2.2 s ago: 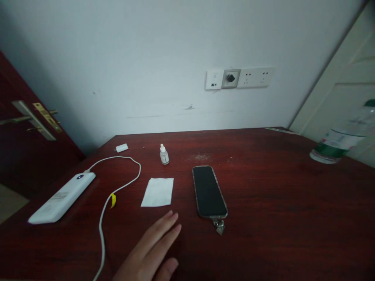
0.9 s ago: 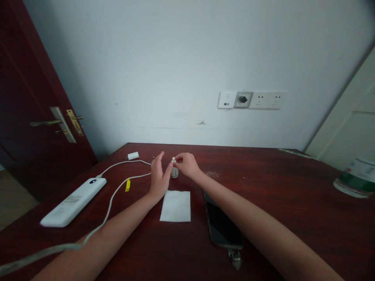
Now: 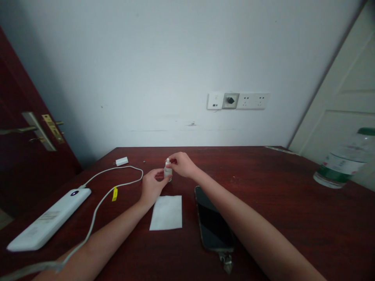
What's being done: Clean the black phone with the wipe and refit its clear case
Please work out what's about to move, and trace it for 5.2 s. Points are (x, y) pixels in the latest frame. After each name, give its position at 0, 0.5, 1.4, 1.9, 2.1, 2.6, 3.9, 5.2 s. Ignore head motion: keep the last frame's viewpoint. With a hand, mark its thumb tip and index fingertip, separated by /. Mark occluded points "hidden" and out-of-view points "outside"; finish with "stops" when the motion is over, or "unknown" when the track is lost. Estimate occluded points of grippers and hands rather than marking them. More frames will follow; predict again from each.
white dropper cap with pipette: (168, 162) (167, 163) (173, 162) (174, 163) (173, 163) (174, 161) (179, 199) (182, 192)
right hand: (168, 165)/(168, 167) (168, 166)/(165, 166) (165, 165)/(172, 162) (165, 164)/(173, 163) (171, 165)/(171, 164) (170, 164)/(172, 164) (175, 203)/(178, 202) (181, 195)/(181, 194)

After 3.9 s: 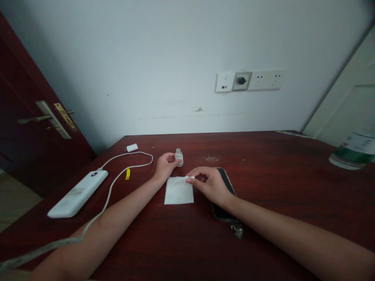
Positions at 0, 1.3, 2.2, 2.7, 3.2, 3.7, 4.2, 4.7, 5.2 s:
white dropper cap with pipette: (189, 179) (192, 173) (190, 180) (188, 187) (185, 196) (190, 181) (190, 181) (192, 178) (192, 177)
right hand: (187, 180)/(189, 180) (192, 173)/(192, 173) (190, 183)/(186, 179) (187, 192)/(181, 188) (184, 196)/(180, 195) (190, 182)/(184, 180) (190, 184)/(185, 182) (193, 179)/(187, 178) (194, 178)/(188, 176)

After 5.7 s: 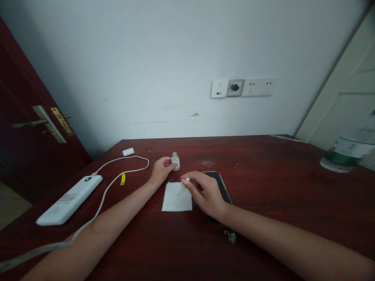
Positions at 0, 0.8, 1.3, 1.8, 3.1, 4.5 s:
small clear dropper bottle: (176, 162) (176, 163) (181, 165) (182, 167) (182, 169) (185, 171)
white dropper cap with pipette: (186, 181) (186, 180) (206, 154) (204, 156) (194, 161) (197, 167)
left hand: (178, 164)/(175, 161) (178, 164)/(176, 161) (183, 170)/(183, 162) (183, 171)/(184, 163) (183, 173)/(185, 164) (184, 175)/(188, 165)
right hand: (185, 183)/(182, 180) (187, 179)/(182, 177) (208, 153)/(206, 150) (205, 155)/(203, 152) (195, 164)/(194, 163) (196, 163)/(198, 168)

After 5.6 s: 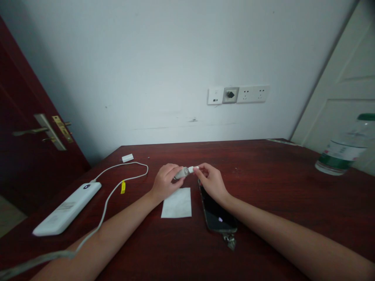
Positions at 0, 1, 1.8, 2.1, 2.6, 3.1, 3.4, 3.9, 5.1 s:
small clear dropper bottle: (182, 173) (181, 174) (180, 174) (179, 175) (180, 174) (178, 172) (170, 165) (171, 168) (173, 170)
white dropper cap with pipette: (193, 169) (193, 172) (193, 171) (193, 171) (193, 172) (189, 167) (167, 160) (169, 161) (171, 159)
black phone: (216, 208) (216, 208) (216, 208) (216, 208) (216, 208) (216, 208) (216, 208) (216, 208) (220, 201)
clear phone case with charm: (217, 210) (217, 210) (217, 210) (217, 210) (217, 210) (217, 210) (217, 210) (217, 210) (222, 203)
left hand: (181, 177)/(184, 169) (181, 177)/(184, 170) (185, 178)/(183, 171) (185, 178)/(182, 173) (182, 176)/(182, 171) (183, 176)/(181, 166) (177, 168)/(171, 165) (178, 171)/(172, 169) (246, 228)/(211, 178)
right hand: (195, 168)/(196, 173) (192, 172)/(194, 173) (193, 174)/(190, 169) (193, 173)/(190, 169) (193, 174)/(190, 169) (195, 171)/(193, 160) (197, 171)/(192, 163) (195, 171)/(190, 166) (222, 176)/(216, 172)

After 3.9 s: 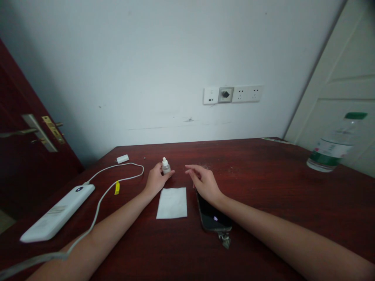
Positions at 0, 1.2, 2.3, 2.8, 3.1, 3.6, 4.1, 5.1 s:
black phone: (212, 208) (216, 201) (220, 195) (225, 187) (223, 187) (222, 189) (221, 191) (216, 187)
clear phone case with charm: (213, 209) (218, 203) (222, 198) (227, 189) (226, 190) (225, 191) (224, 193) (219, 189)
left hand: (174, 171)/(168, 169) (240, 227)/(206, 178) (235, 232)/(206, 176) (237, 233)/(234, 212) (236, 234)/(233, 211) (236, 236)/(235, 216) (236, 235)/(239, 220) (235, 232)/(237, 223)
right hand: (190, 171)/(185, 166) (217, 175)/(211, 171) (224, 168)/(219, 171) (231, 157)/(225, 165) (229, 162)/(220, 166) (230, 162)/(220, 166) (227, 167)/(218, 170) (231, 171)/(220, 169)

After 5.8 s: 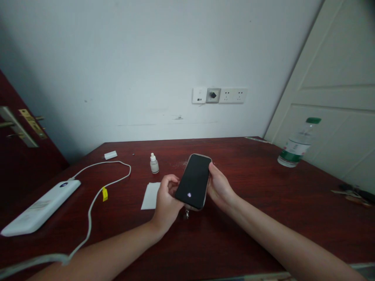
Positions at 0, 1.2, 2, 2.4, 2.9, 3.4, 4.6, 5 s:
white square wipe: (151, 196) (151, 196) (151, 196) (151, 196) (149, 198) (140, 189) (180, 183) (184, 182)
black phone: (194, 181) (196, 187) (195, 183) (195, 187) (195, 183) (196, 192) (187, 193) hidden
clear phone case with charm: (195, 183) (201, 189) (222, 184) stops
left hand: (189, 193)/(181, 182) (186, 181)/(196, 182) (187, 182)/(195, 184) (186, 183)/(193, 180) (188, 190)/(190, 181) (187, 186)/(195, 181) (184, 179)/(192, 180) unknown
right hand: (208, 163)/(203, 163) (205, 163)/(200, 163) (217, 165)/(219, 169) (221, 162)/(220, 165) (154, 195)/(153, 181) (152, 183)/(155, 180) (192, 201)/(172, 185) (193, 200)/(174, 184)

